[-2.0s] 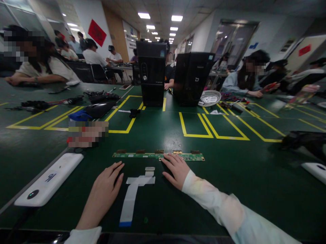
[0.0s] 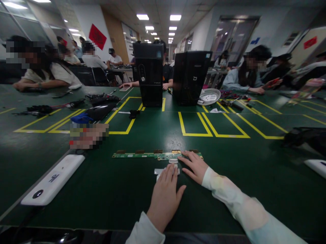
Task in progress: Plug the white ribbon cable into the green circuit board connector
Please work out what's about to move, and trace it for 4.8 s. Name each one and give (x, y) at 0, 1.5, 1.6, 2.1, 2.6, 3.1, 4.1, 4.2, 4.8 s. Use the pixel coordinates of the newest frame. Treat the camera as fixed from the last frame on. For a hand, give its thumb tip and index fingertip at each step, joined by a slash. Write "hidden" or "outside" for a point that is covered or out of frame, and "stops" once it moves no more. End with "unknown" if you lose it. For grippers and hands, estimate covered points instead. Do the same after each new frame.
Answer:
left hand: (184, 185)/(178, 168) (183, 183)/(178, 167) (183, 182)/(178, 167) (180, 181)/(179, 167) (181, 180)/(178, 166) (181, 178)/(179, 165) (184, 178)/(178, 164) stops

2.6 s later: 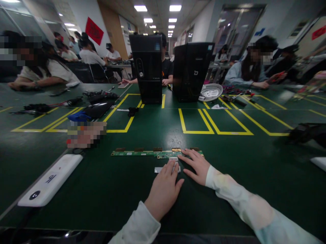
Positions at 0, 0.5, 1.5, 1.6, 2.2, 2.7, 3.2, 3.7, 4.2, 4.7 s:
long green circuit board: (157, 153) (156, 155) (157, 153) (157, 153) (157, 157) (158, 158) (148, 160) (190, 163) (245, 156) (276, 152)
white ribbon cable: (158, 171) (158, 171) (158, 172) (158, 171) (158, 171) (161, 178) (162, 177) (207, 185) (233, 164) (254, 148)
left hand: (182, 180)/(179, 165) (181, 178)/(179, 164) (184, 177)/(178, 163) (184, 177)/(177, 162) (185, 176)/(178, 161) (118, 182)/(115, 169) (121, 176)/(117, 165) stops
right hand: (184, 169)/(178, 156) (184, 170)/(178, 157) (185, 170)/(178, 157) (185, 170)/(178, 157) (185, 169)/(179, 157) (185, 169)/(179, 156) (175, 176)/(169, 163) (221, 183)/(210, 171) unknown

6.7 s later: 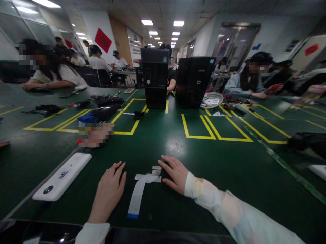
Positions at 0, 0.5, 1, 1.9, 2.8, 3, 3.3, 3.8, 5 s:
long green circuit board: (269, 150) (269, 150) (260, 152) (187, 155) (162, 154) stops
white ribbon cable: (141, 186) (141, 186) (141, 186) (141, 186) (141, 186) (141, 186) (153, 179) (156, 179) (161, 179)
left hand: (126, 173)/(124, 163) (126, 173)/(124, 163) (126, 173)/(123, 163) (127, 173)/(124, 163) (126, 173)/(124, 163) (126, 173)/(124, 163) (148, 182)/(153, 171) (179, 185)/(177, 170) (186, 182)/(181, 169)
right hand: (163, 180)/(158, 161) (258, 150)/(268, 151) (258, 160)/(262, 159) (196, 170)/(191, 159) (173, 171)/(168, 158) (184, 169)/(179, 158) (186, 170)/(181, 159) stops

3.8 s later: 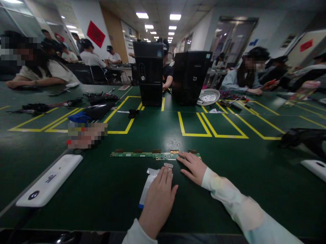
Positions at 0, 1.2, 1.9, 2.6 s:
white ribbon cable: (151, 179) (157, 179) stops
left hand: (174, 185)/(172, 170) (181, 181)/(176, 168) (180, 179)/(176, 166) (179, 178)/(176, 167)

